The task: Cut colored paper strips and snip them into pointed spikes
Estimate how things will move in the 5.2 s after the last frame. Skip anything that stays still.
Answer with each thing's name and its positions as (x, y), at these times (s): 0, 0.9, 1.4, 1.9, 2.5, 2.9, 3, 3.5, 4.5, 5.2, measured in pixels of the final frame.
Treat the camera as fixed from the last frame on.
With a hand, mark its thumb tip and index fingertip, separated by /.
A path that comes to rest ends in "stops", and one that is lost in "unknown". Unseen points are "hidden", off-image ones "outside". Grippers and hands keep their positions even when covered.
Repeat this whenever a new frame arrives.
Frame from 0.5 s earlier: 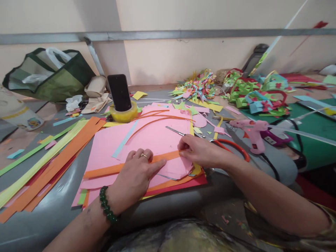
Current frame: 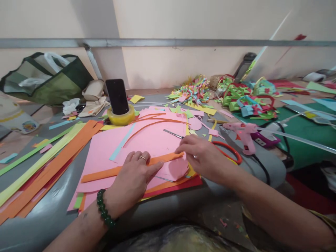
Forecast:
left hand: (152, 169)/(163, 164) (152, 172)/(165, 161) (153, 171)/(167, 161) (152, 171)/(167, 159) (152, 172)/(168, 161) (153, 171)/(168, 160) (153, 171)/(168, 160) (153, 171)/(169, 161) (147, 176)/(162, 163) (130, 183)/(144, 166)
right hand: (186, 150)/(175, 154) (171, 155)/(175, 158) (171, 156)/(175, 159) (172, 156)/(175, 158) (173, 158)/(177, 160) (179, 159)/(180, 162) (181, 159)/(181, 160) (180, 165)/(173, 165) (183, 168)/(176, 167) (179, 170)/(172, 166)

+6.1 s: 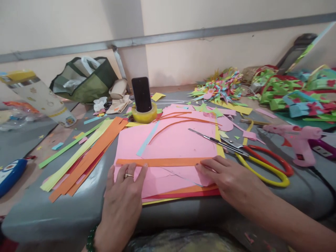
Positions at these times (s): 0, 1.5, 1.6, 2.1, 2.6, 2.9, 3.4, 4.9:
left hand: (133, 181)/(145, 166) (133, 171)/(134, 169) (130, 171)/(132, 168) (120, 171)/(128, 165) (126, 159)/(121, 164) (119, 160)/(120, 161) (146, 197)/(141, 164) (174, 190)/(161, 157)
right hand: (213, 172)/(199, 171) (215, 171)/(199, 169) (216, 171)/(199, 169) (217, 170)/(200, 168) (214, 169)/(198, 168) (216, 169)/(198, 168) (213, 164)/(198, 165) (171, 175)/(167, 165)

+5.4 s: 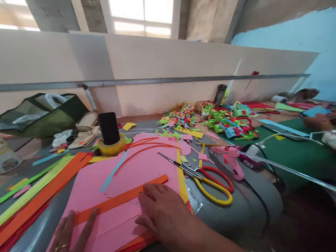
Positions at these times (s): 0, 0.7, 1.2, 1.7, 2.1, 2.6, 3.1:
wide orange paper strip: (120, 200) (120, 204) (118, 200) (124, 197) (124, 197) (114, 202) (96, 220)
right hand: (135, 221)/(142, 207) (181, 169)/(182, 168) (173, 193)/(166, 189) (180, 194)/(165, 191) (182, 192)/(171, 187) (178, 187)/(169, 187) (173, 182)/(174, 175)

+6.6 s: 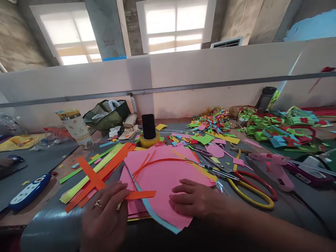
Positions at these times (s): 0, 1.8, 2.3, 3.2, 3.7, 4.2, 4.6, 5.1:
wide orange paper strip: (108, 190) (111, 172) (119, 179) (155, 178) (152, 182) stops
black-handled craft knife: hidden hidden hidden hidden (230, 190) (222, 198) (224, 197) (226, 197)
left hand: (124, 198)/(131, 191) (103, 183)/(107, 177) (107, 194)/(111, 182) (190, 193)/(185, 178) (206, 220)/(193, 187) (204, 217)/(193, 186) (204, 219)/(194, 187) (204, 222)/(195, 188)

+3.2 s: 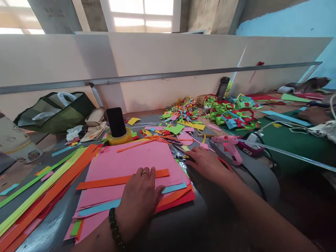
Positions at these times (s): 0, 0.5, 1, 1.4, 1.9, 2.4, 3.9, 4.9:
wide orange paper strip: (123, 181) (119, 186) (117, 188) (118, 187) (119, 185) (121, 184) (120, 193) (120, 193)
black-handled craft knife: hidden (196, 174) (191, 183) (192, 182) (194, 182) (193, 183) (201, 198) (199, 199)
left hand: (161, 187)/(156, 172) (177, 210)/(165, 179) (174, 208)/(164, 179) (174, 210)/(166, 179) (175, 212)/(166, 180) (166, 197)/(165, 184) (183, 231)/(174, 187) (182, 230)/(173, 188)
right hand: (186, 160)/(185, 157) (211, 180)/(204, 173) (204, 189)/(197, 182) (205, 186)/(198, 180) (206, 184)/(198, 181) (205, 186)/(198, 182) (216, 205)/(207, 198) (212, 207)/(205, 201)

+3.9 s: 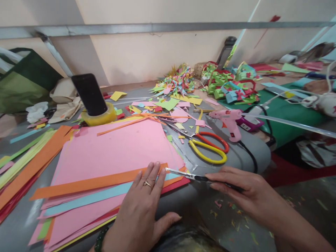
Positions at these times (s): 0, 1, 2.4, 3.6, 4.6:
black-handled craft knife: (197, 178) (195, 180) (192, 182) (185, 185) (175, 186)
left hand: (177, 212)/(168, 169) (176, 211)/(166, 170) (168, 213)/(158, 171) (162, 219)/(152, 175) unknown
right hand: (214, 185)/(203, 178) (210, 188)/(201, 181) (208, 191)/(199, 184) (198, 193)/(190, 188) (189, 193)/(180, 188)

